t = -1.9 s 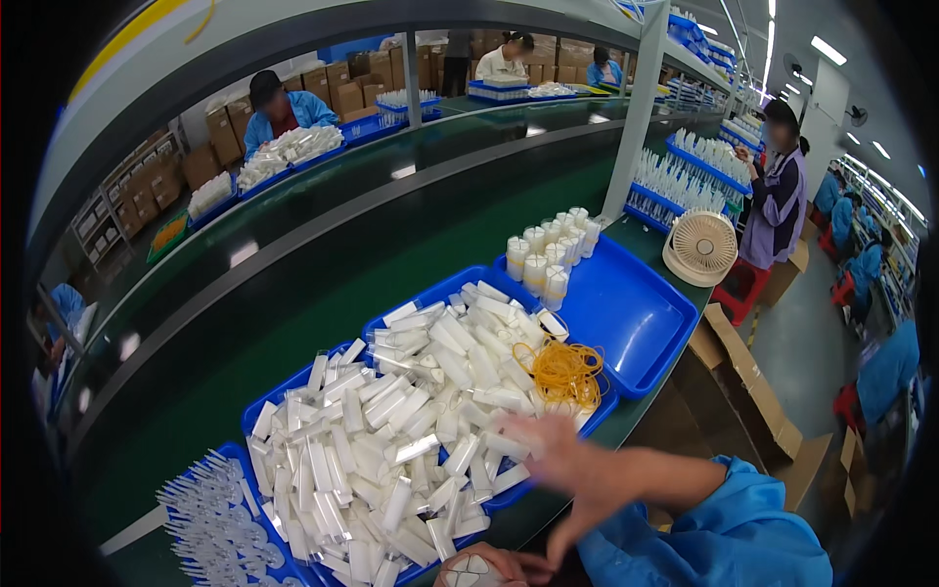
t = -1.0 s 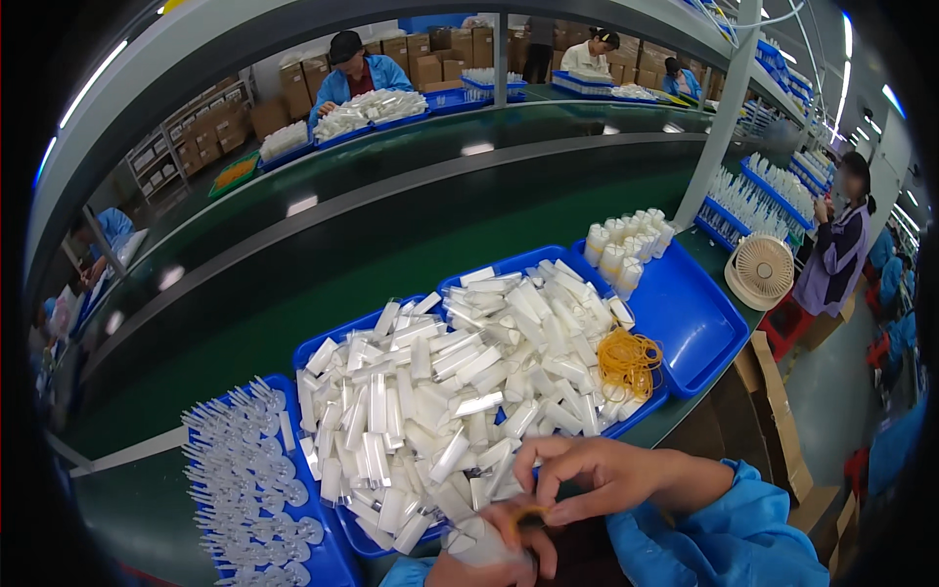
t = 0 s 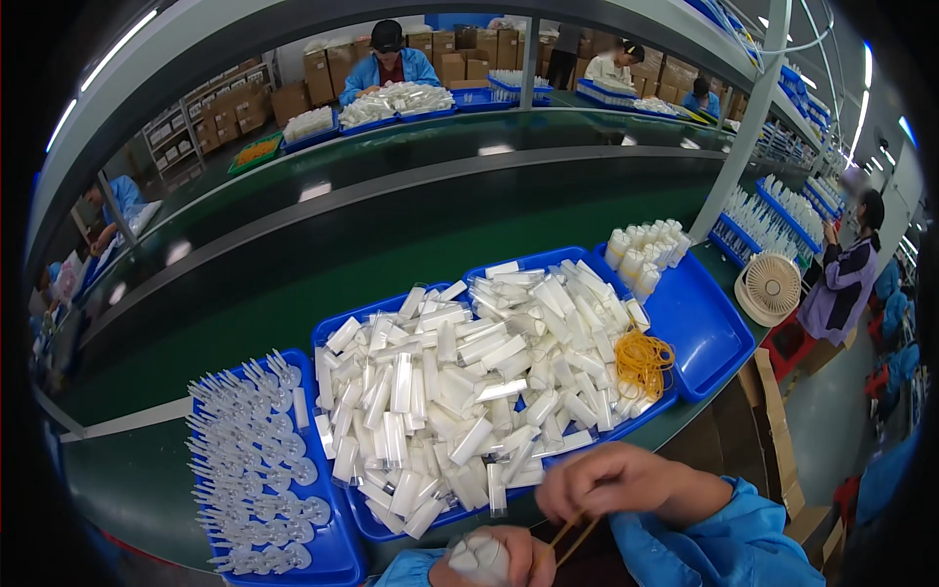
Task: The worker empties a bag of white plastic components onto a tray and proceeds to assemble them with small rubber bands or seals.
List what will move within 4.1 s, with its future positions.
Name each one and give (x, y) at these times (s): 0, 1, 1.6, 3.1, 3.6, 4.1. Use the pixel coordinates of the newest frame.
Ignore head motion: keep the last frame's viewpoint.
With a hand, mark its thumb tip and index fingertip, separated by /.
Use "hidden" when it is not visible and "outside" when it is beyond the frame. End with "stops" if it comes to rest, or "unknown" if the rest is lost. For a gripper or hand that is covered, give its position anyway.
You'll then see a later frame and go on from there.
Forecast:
round bundle of white plastic pieces: (478, 561) (552, 537) (667, 270) hidden hidden hidden
white plastic sleeve: hidden hidden hidden (563, 438) (577, 441) (571, 476)
left hand: outside/(519, 566) (536, 543)/(515, 503) (323, 545)/(311, 530) (510, 534)/(503, 523) (519, 532)/(516, 520) (529, 533)/(526, 524)
right hand: (598, 490)/(612, 503) (557, 550)/(543, 524) (660, 270)/(666, 263) (569, 435)/(549, 425) (580, 443)/(550, 409) (577, 491)/(568, 472)

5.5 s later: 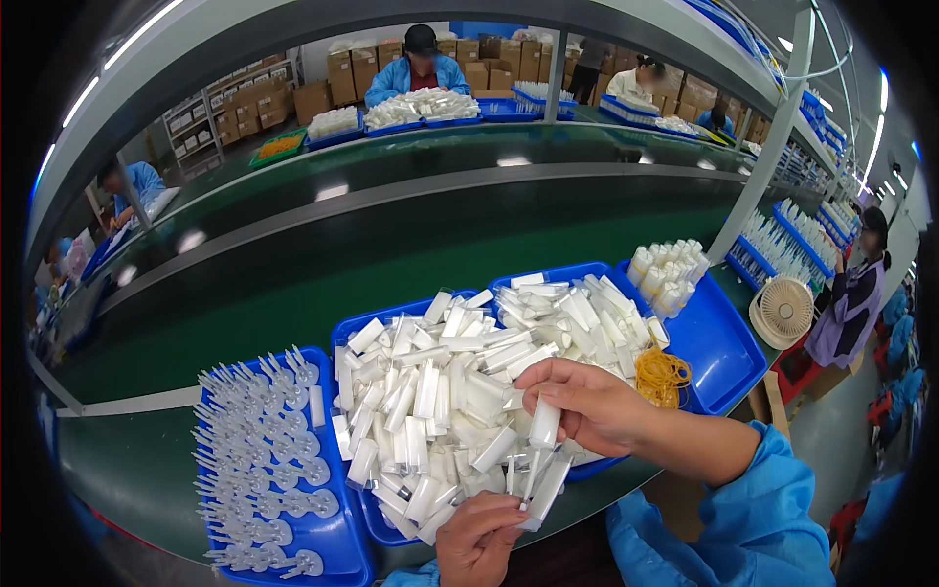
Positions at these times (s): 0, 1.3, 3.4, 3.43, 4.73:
clear pronged plastic base: (525, 518) (473, 521) (494, 522) (495, 523) (556, 545)
white plastic sleeve: (549, 487) (484, 478) (506, 480) (509, 481) hidden
left hand: (523, 522)/(519, 513) (479, 527)/(466, 513) (499, 529)/(498, 526) (501, 529)/(500, 526) (592, 572)/(584, 548)
right hand: (543, 391)/(518, 386) (416, 366)/(411, 335) (461, 414)/(444, 406) (463, 415)/(448, 409) (658, 347)/(662, 336)

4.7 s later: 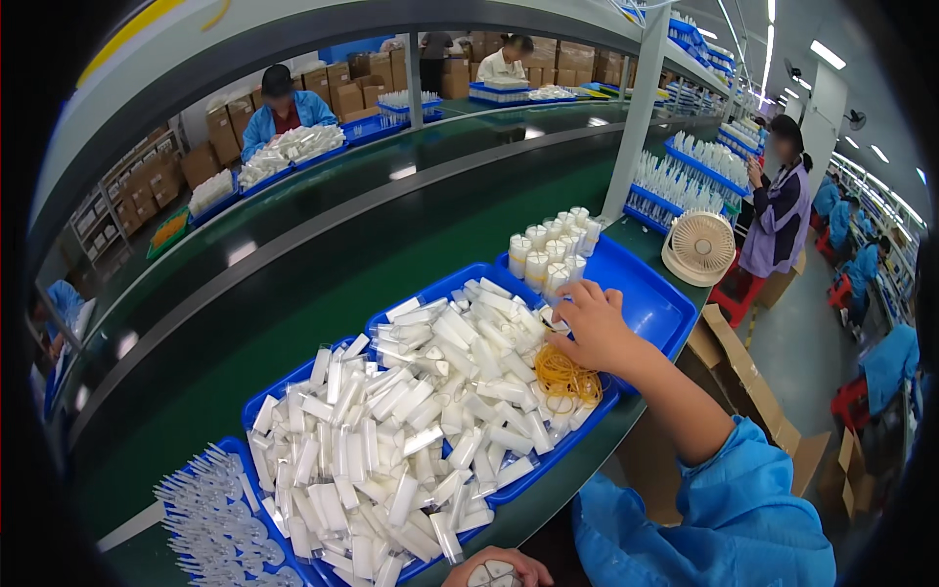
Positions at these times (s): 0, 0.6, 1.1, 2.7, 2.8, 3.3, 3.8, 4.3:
clear pronged plastic base: (494, 578) (444, 575) (446, 576) hidden hidden hidden hidden hidden
yellow rubber band: hidden (497, 540) outside hidden hidden hidden hidden hidden
clear pronged plastic base: hidden hidden hidden (260, 583) outside outside (467, 570) outside
white plastic sleeve: hidden hidden hidden hidden hidden (419, 423) (457, 481) (471, 579)
left hand: outside/(527, 574) (497, 571)/(475, 565) (474, 560)/(360, 513) (269, 584)/(256, 575) outside outside (465, 570)/(469, 568) outside
right hand: (561, 336)/(562, 323) (522, 535)/(522, 529) outside (473, 335)/(454, 315) (450, 358)/(425, 344) (433, 414)/(407, 397) (464, 463)/(437, 462) (483, 564)/(452, 567)

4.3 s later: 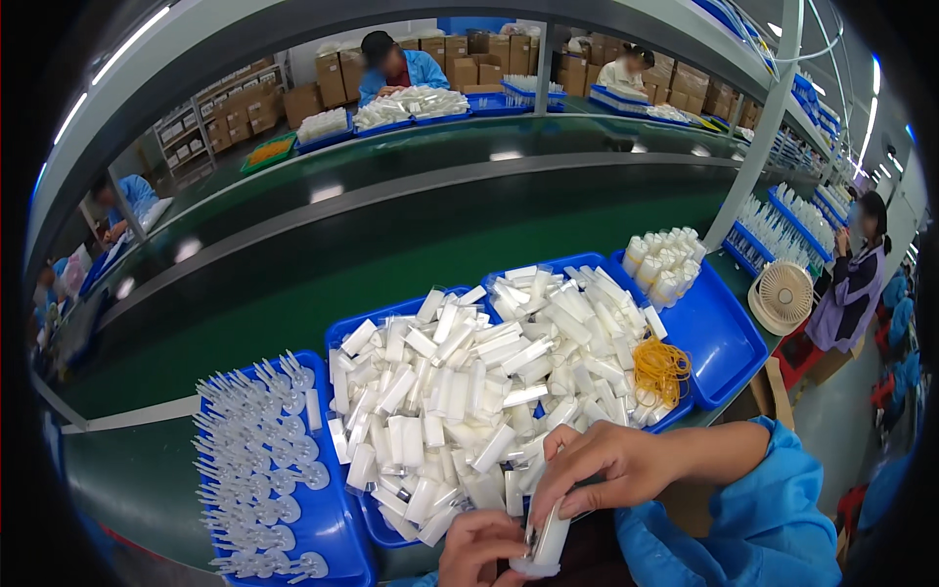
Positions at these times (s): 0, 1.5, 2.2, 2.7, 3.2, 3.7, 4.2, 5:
clear pronged plastic base: (534, 564) (519, 516) (513, 557) (454, 527) (480, 526) (493, 540) (455, 531) (493, 529)
white plastic sleeve: (553, 533) (539, 485) (541, 532) (462, 486) (499, 491) (520, 507) (470, 488) (500, 483)
white plastic sleeve: hidden (522, 420) (518, 534) hidden hidden hidden hidden hidden
white plastic sleeve: hidden hidden hidden (420, 398) (468, 443) (492, 488) (448, 487) hidden
left hand: (536, 564)/(524, 549) (520, 521)/(523, 518) (512, 549)/(492, 542) (453, 531)/(448, 521) (479, 531)/(481, 527) (495, 543)/(501, 543) (461, 534)/(439, 526) (502, 533)/(494, 524)
right hand: (569, 519)/(538, 518) (482, 381)/(503, 404) (505, 516)/(505, 514) (445, 402)/(427, 396) (490, 451)/(457, 449) (512, 486)/(491, 485) (439, 438)/(413, 401) (462, 409)/(432, 392)

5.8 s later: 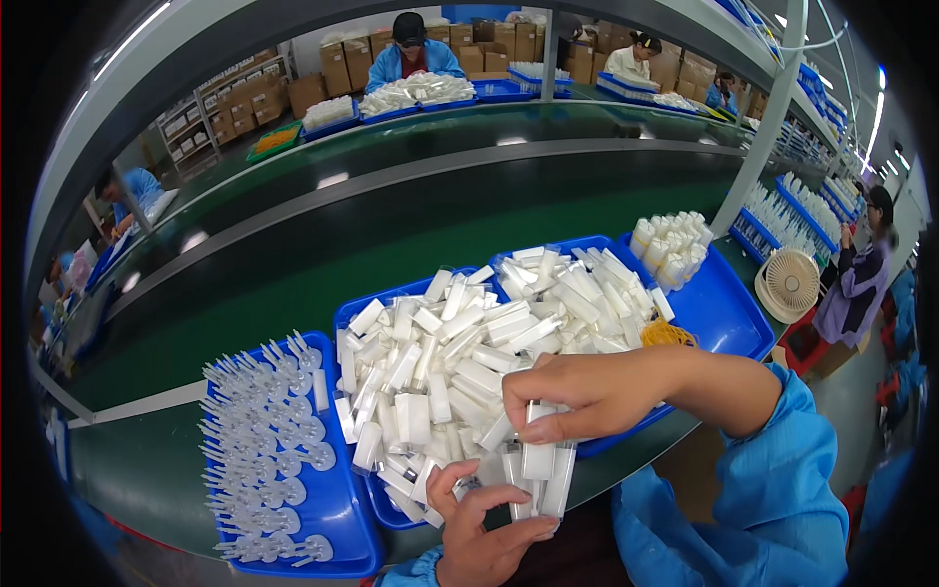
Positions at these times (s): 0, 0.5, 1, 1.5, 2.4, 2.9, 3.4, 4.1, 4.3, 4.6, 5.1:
clear pronged plastic base: (537, 522) (541, 543) (544, 524) (532, 515) (494, 542) (485, 496) (631, 383) (667, 230) hidden hidden hidden
yellow rubber band: hidden hidden hidden hidden (583, 448) (560, 485) hidden hidden hidden hidden hidden
clear pronged plastic base: hidden hidden hidden hidden hidden hidden hidden hidden (310, 449) (317, 475) (538, 511)
white plastic sleeve: hidden hidden hidden hidden hidden hidden hidden hidden hidden (532, 252) (583, 387)
left hand: (540, 528)/(542, 523) outside/(521, 459) (587, 551)/(575, 528) (576, 526)/(564, 520) (561, 558)/(540, 530) (541, 495)/(428, 424) (493, 560)/(453, 525) (318, 479)/(303, 451) (321, 474)/(311, 451) (319, 487)/(309, 476) (534, 520)/(535, 509)
right hand: (534, 443)/(533, 432) (581, 571)/(566, 558) (662, 317)/(657, 301) (658, 320)/(654, 313) (603, 382)/(574, 411) (617, 441)/(566, 423) (634, 410)/(630, 369) (658, 231)/(658, 214) (555, 256)/(557, 239) (534, 259)/(542, 247) (586, 360)/(562, 349)

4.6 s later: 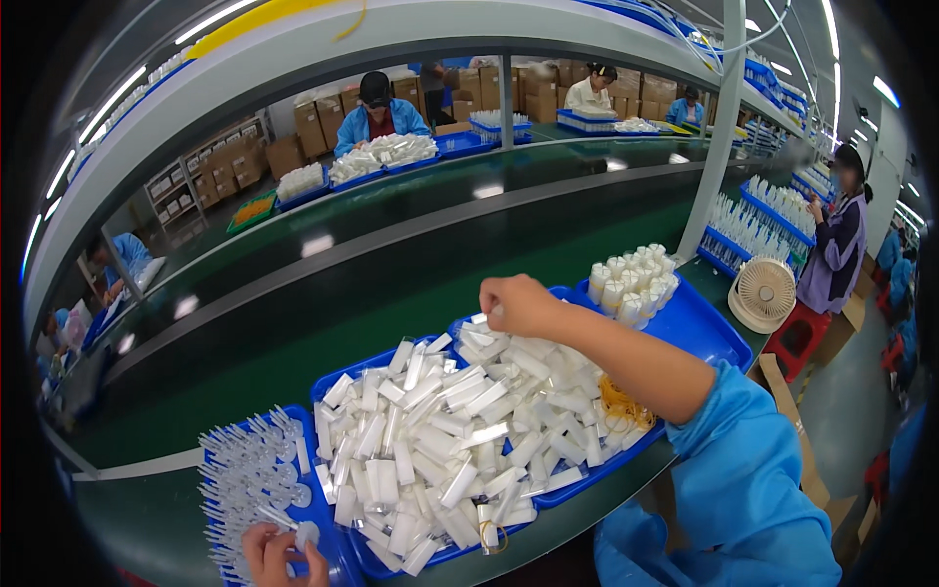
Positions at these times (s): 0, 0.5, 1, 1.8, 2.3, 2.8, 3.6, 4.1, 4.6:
clear pronged plastic base: (301, 534) (495, 561) (509, 560) (513, 571) (442, 557) (465, 557) (483, 547) (489, 571) (439, 566)
white plastic sleeve: (483, 317) (524, 448) (525, 471) (535, 516) (439, 522) (467, 519) (499, 519) (514, 548) (446, 527)
white plastic sleeve: hidden hidden hidden hidden hidden (442, 411) (481, 469) (493, 541) hidden
left hand: (304, 544)/(293, 535) (493, 569)/(491, 559) (507, 564)/(506, 555) (518, 575)/(520, 569) (451, 559)/(425, 549) (464, 565)/(453, 551) (486, 552)/(485, 544) (489, 568)/(469, 556) (449, 567)/(428, 554)
right hand: (485, 323)/(492, 310) (522, 425)/(503, 414) (526, 447)/(503, 442) (535, 510)/(532, 500) (440, 466)/(424, 403) (426, 445)/(402, 398) (478, 480)/(474, 457) (485, 534)/(482, 527) (418, 444)/(400, 416)

